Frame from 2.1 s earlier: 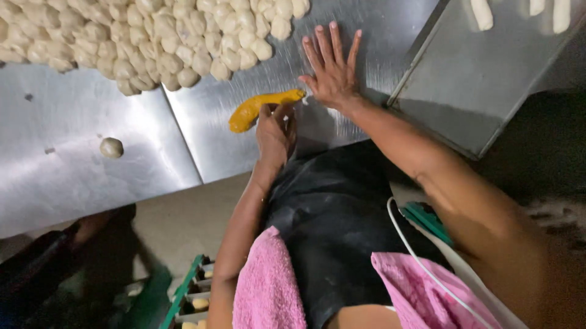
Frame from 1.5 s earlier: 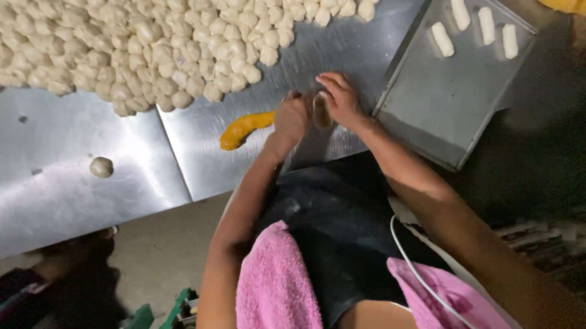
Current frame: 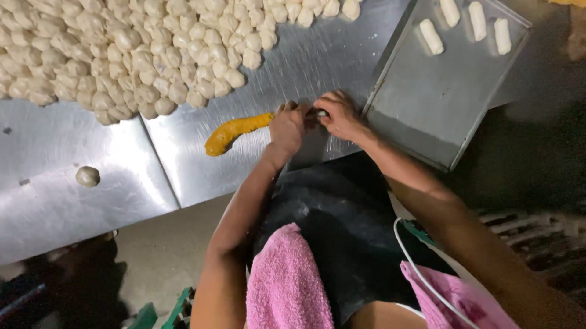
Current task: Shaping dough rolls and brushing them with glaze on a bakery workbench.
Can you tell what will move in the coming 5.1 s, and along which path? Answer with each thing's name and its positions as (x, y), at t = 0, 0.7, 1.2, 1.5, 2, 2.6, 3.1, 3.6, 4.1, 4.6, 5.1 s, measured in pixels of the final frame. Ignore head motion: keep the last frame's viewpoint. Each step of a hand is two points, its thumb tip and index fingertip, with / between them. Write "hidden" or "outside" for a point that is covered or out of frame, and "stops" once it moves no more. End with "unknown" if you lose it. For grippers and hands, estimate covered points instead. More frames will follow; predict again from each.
yellow filling rope: (236, 128) (236, 128) (236, 128) (236, 128) (236, 128) (236, 128) (236, 128) (236, 128) (236, 128) (240, 135) (273, 139)
white dough piece: (318, 114) (308, 128) (313, 142) (306, 104) (321, 132) (436, 90) (455, 65) (464, 49) (459, 56) stops
white dough piece: hidden hidden hidden hidden hidden hidden hidden hidden (194, 98) (174, 180) (124, 128)
left hand: (313, 119)/(308, 106) (305, 130)/(302, 118) (239, 158)/(230, 150) (196, 191)/(191, 192) (229, 162)/(222, 161) (319, 127)/(309, 128) (316, 119)/(305, 120) (284, 130)/(273, 130) (207, 99)/(193, 87) (166, 185)/(152, 187) (242, 183)/(238, 160)
right hand: (323, 117)/(315, 104) (321, 126)/(312, 118) (300, 165)/(303, 141) (274, 88)/(297, 50) (325, 137)/(323, 126) (446, 94)/(437, 83) (451, 70)/(464, 60) (461, 58)/(480, 44) (364, 104)/(366, 93) (195, 145)/(179, 114) (252, 175)/(243, 152)

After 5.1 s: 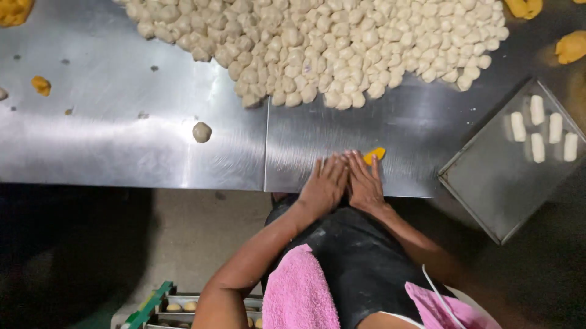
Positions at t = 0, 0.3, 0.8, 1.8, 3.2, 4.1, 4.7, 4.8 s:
yellow filling rope: (368, 159) (347, 139) (359, 167) (352, 124) (360, 122) stops
white dough piece: (250, 101) (250, 101) (250, 101) (253, 109) (365, 121) (404, 149) (412, 148) (410, 152)
small yellow filling piece: hidden hidden hidden hidden (398, 134) (411, 151) (423, 147) (420, 150)
left hand: (338, 187)/(344, 165) (358, 170)/(341, 120) (373, 206)/(355, 172) (283, 121)/(274, 104) (374, 130)/(372, 120) (413, 148)/(404, 146) (411, 165)/(424, 154) (411, 163)/(421, 151)
right hand: (343, 183)/(344, 161) (344, 135)/(347, 111) (367, 191)/(368, 165) (390, 132)/(392, 120) (406, 144)/(403, 128) (414, 157)/(414, 152) (423, 153)/(425, 150) (422, 137)/(427, 131)

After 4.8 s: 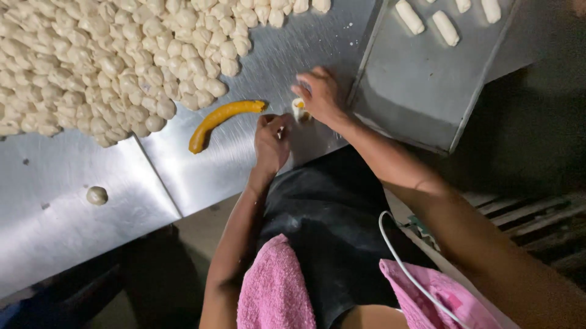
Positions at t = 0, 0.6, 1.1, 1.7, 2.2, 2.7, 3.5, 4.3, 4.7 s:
white dough piece: (300, 110) (294, 117) (305, 114) (303, 107) (305, 113) (299, 116) (293, 107) (373, 111) (467, 80)
left hand: (288, 130)/(290, 113) (263, 142)/(263, 135) (304, 107)/(299, 101) (306, 114)/(294, 99) (304, 116)/(296, 105) (306, 121)/(297, 109) (229, 171)/(220, 168) (268, 142)/(262, 137) (316, 131)/(307, 127)
right hand: (295, 92)/(298, 83) (275, 109)/(275, 81) (308, 107)/(306, 102) (317, 106)/(311, 94) (312, 119)/(305, 108) (313, 117)/(306, 107) (265, 92)/(278, 52) (380, 109)/(370, 103) (465, 83)/(453, 73)

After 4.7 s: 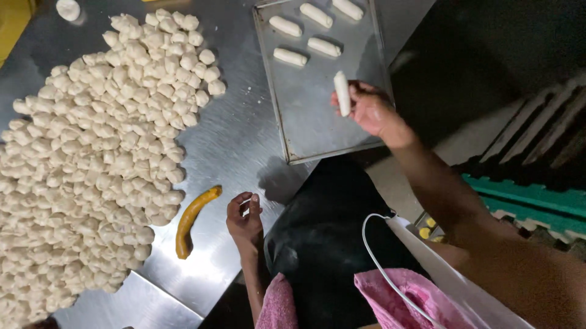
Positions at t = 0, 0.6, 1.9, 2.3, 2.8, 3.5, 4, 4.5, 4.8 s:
white dough piece: (342, 93) (351, 39) (350, 47) stops
white dough piece: hidden hidden (112, 278) (183, 298) (192, 258) (234, 185) (221, 188) (225, 192) (223, 203)
small yellow filling piece: hidden hidden hidden hidden (213, 198) (231, 186) (219, 185) hidden hidden
left hand: (255, 197)/(250, 195) (239, 210)/(236, 210) (124, 274)/(111, 277) (179, 301)/(177, 292) (189, 258)/(189, 253) (234, 189)/(229, 185) (228, 194)/(226, 191) (215, 231)/(208, 223) (210, 231)/(206, 226)
right hand: (352, 89)/(340, 85) (358, 43)/(355, 36) (209, 210)/(201, 206) (201, 210)/(196, 210) (218, 202)/(208, 189) (237, 182)/(234, 179) (234, 187)/(228, 187) (191, 187)/(173, 166) (201, 207)/(186, 186)

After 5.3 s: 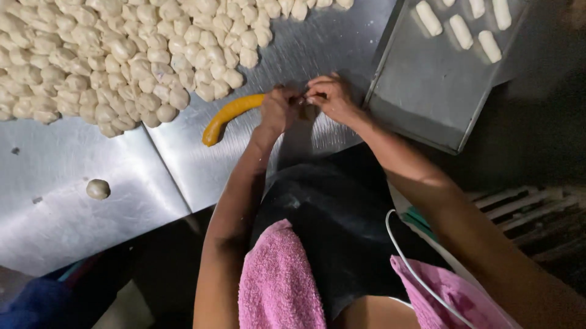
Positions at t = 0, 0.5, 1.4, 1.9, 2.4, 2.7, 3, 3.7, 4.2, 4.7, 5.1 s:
white dough piece: (308, 108) (307, 106) (302, 111) (317, 123) (292, 106) (311, 123) (371, 87) (413, 45) stops
left hand: (301, 100)/(301, 95) (299, 110)/(297, 100) (301, 118)/(294, 106) (260, 160)/(248, 150) (215, 186)/(208, 183) (239, 161)/(232, 157) (281, 125)/(273, 118) (311, 119)/(299, 117) (300, 128)/(291, 125) (221, 176)/(214, 173) (144, 137)/(139, 131)
right hand: (311, 99)/(309, 94) (311, 112)/(304, 103) (314, 114)/(305, 104) (298, 151)/(298, 123) (267, 112)/(284, 68) (315, 128)/(307, 119) (388, 86)/(377, 76) (415, 51)/(424, 42) (343, 74)/(348, 61) (248, 113)/(244, 101) (297, 102)/(299, 97)

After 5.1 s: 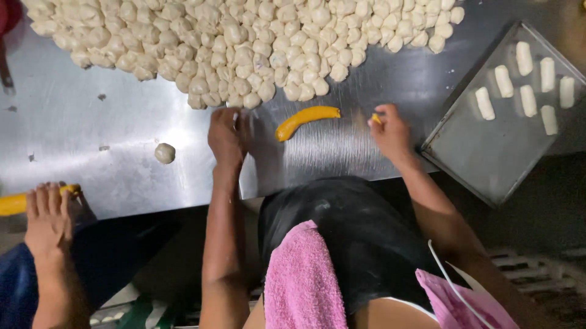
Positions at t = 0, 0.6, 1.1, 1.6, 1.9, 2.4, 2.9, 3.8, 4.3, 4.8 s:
white dough piece: (234, 111) (227, 91) (290, 163) (359, 113) (390, 128) (383, 126) (382, 140) (384, 136) (392, 131) (387, 133)
small yellow filling piece: (376, 119) (380, 122) (350, 113) (363, 114) (392, 127) (384, 127) (384, 131) (383, 138) hidden hidden
left hand: (241, 115)/(238, 109) (230, 94)/(215, 93) (287, 161)/(283, 154) (360, 123)/(358, 112) (398, 130)/(399, 124) (382, 134)/(382, 129) (355, 149)/(362, 137) (378, 129)/(381, 121) (389, 140)/(381, 127) (379, 136)/(377, 127)
right hand: (372, 121)/(375, 117) (378, 126)/(382, 114) (345, 114)/(347, 109) (369, 121)/(365, 109) (391, 132)/(387, 121) (389, 131)/(389, 129) (366, 106)/(386, 81) (394, 127)/(391, 121) (392, 137)/(393, 128) (390, 138)/(389, 130)

